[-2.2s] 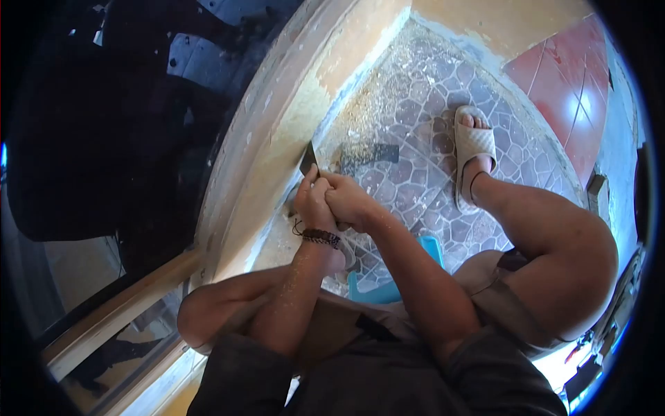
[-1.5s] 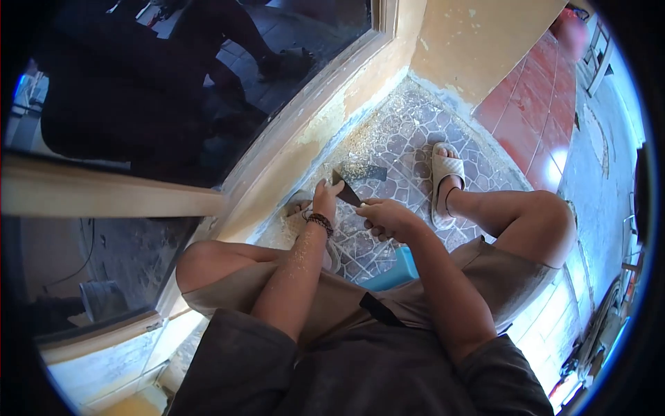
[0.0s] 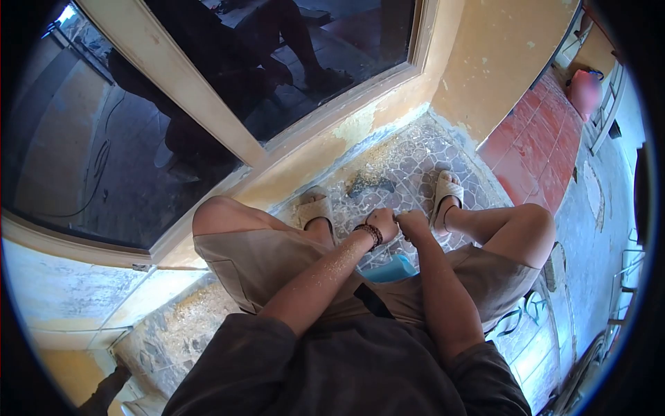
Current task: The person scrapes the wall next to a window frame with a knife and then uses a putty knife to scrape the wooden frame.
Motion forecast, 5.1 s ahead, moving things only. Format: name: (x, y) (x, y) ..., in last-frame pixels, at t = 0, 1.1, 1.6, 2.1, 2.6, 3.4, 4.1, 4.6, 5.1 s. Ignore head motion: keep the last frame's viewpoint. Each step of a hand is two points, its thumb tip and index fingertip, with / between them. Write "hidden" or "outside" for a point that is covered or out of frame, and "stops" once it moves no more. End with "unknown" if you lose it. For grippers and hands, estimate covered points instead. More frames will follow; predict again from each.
putty knife with wooden handle: (396, 217) (371, 178) (375, 136) (369, 126) (352, 148) (364, 128) (365, 141) stops
left hand: (395, 225)/(390, 220) (375, 191)/(385, 188) (378, 143)/(384, 154) (370, 134)/(370, 146) (358, 160)/(355, 168) (376, 129)/(375, 136) (370, 150)/(364, 153) stops
right hand: (397, 218)/(400, 226) (376, 183)/(378, 185) (382, 145)/(374, 148) (368, 136)/(365, 137) (349, 159)/(346, 158) (369, 138)/(369, 139) (369, 149)/(363, 147) (368, 152)/(359, 145) (365, 152)/(355, 148)

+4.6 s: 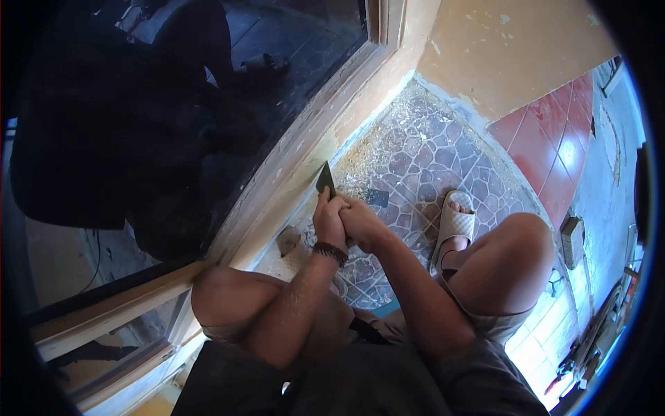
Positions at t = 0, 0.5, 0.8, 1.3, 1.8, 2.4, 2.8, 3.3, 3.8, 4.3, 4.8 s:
putty knife with wooden handle: (326, 182) (326, 178) (328, 179) (322, 190) (325, 181) (327, 182) (332, 175) (341, 167) (335, 173) (335, 170) (336, 166)
left hand: (339, 198)/(336, 185) (335, 196)/(333, 185) (330, 192)/(334, 195) (320, 205)/(325, 209) (323, 193)/(328, 195) (328, 198)/(335, 200) (332, 191)/(339, 191) (338, 185)/(345, 183) (336, 187)/(339, 189) (347, 191)/(343, 184) (332, 188)/(338, 181)
right hand: (337, 210)/(324, 197) (333, 209)/(320, 200) (333, 200)/(323, 197) (319, 214)/(310, 202) (324, 200)/(315, 200) (330, 202)/(319, 196) (334, 194)/(326, 194) (342, 191)/(332, 189) (335, 198)/(326, 193) (324, 200)/(339, 168) (325, 191)/(336, 163)

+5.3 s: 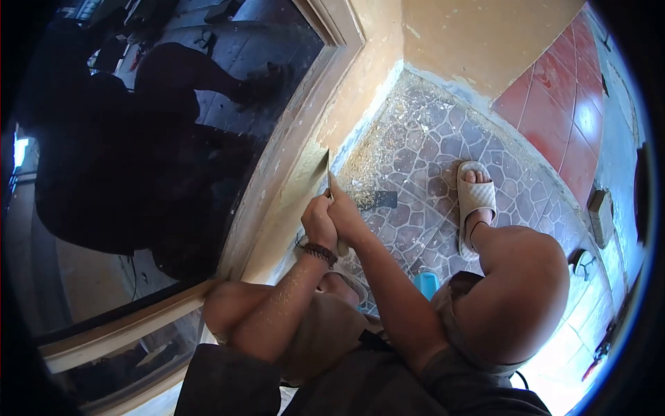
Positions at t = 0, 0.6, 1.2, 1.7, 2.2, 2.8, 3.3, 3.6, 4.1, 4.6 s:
putty knife with wooden handle: (329, 177) (334, 172) (336, 176) (331, 172) stops
left hand: (322, 200)/(331, 196) (330, 190)/(338, 193) (333, 192)/(338, 191) (326, 192)/(327, 189) (325, 184)/(341, 192) (324, 189)/(342, 199) (320, 192)/(336, 199) (322, 187)/(336, 197) (322, 187)/(344, 197) (328, 187)/(344, 197)
right hand: (321, 203)/(327, 173) (326, 193)/(335, 168) (329, 190)/(328, 180) (318, 184)/(323, 171) (323, 186)/(329, 171) (323, 186)/(328, 178) (324, 188)/(327, 180) (327, 182)/(329, 174) stops

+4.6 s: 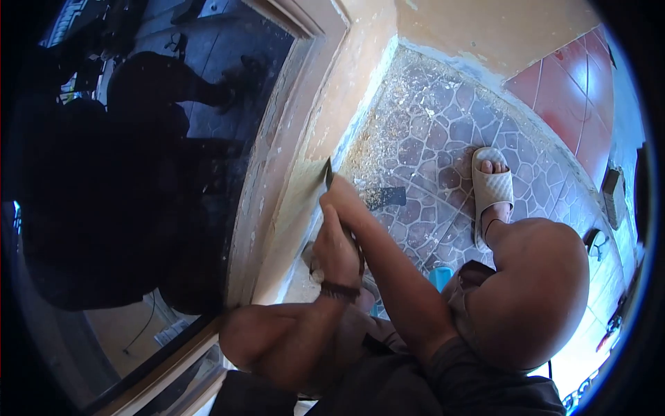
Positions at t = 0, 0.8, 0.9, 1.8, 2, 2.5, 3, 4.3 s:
right hand: (327, 193)/(328, 185) (328, 194)/(333, 186) (323, 198)/(330, 186) (325, 195)/(332, 188) (324, 193)/(332, 185) (328, 188)/(335, 179) (329, 188)/(334, 178) (328, 186)/(338, 173)

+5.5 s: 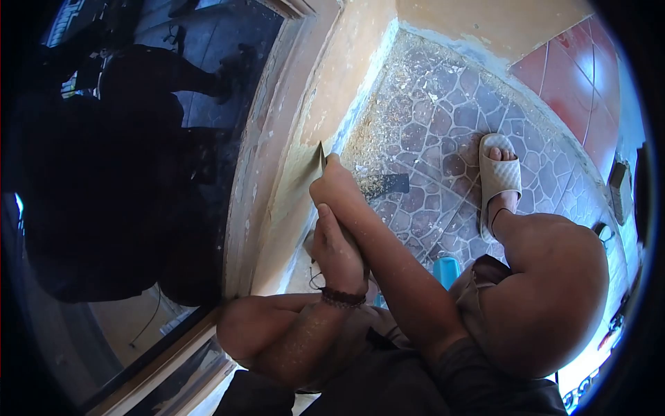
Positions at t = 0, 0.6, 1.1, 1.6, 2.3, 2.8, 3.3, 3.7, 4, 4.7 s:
putty knife with wooden handle: (323, 161) (319, 167) (334, 180) (324, 162) (324, 173) (322, 153) (318, 171) (318, 174) (324, 152) (315, 176)
left hand: (317, 212)/(344, 205) (332, 214)/(340, 206) (335, 222)/(340, 228) (326, 217)/(337, 232) (316, 233)/(332, 239) (308, 227)/(332, 231) (321, 239)/(334, 238) (321, 243)/(336, 241) (319, 230)/(333, 231) (320, 243)/(336, 243)
right hand: (323, 184)/(327, 169) (309, 178)/(324, 170) (341, 150)/(327, 169) (325, 150)/(324, 160) (313, 164)/(318, 166) (306, 144)/(314, 152) (303, 161)/(312, 160) (302, 162)/(313, 162) (309, 139)/(317, 143) (301, 164)/(315, 167)

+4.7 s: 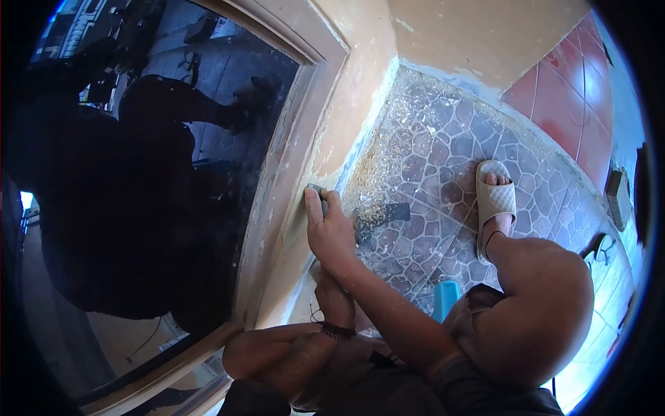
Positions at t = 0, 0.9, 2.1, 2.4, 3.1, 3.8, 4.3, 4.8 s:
putty knife with wooden handle: (323, 204) (319, 213) (325, 174) (328, 174) (321, 182) (354, 186) (313, 208) (316, 198)
left hand: (327, 264)/(341, 266) (295, 203)/(304, 170) (299, 194)/(301, 169) (301, 193)/(300, 175) stops
right hand: (311, 192)/(323, 196) (313, 217)/(324, 200) (321, 183)/(320, 180) (326, 181)/(323, 182) (317, 191)/(324, 179) (341, 187)/(352, 183) (313, 228)/(323, 201) (315, 212)/(327, 197)

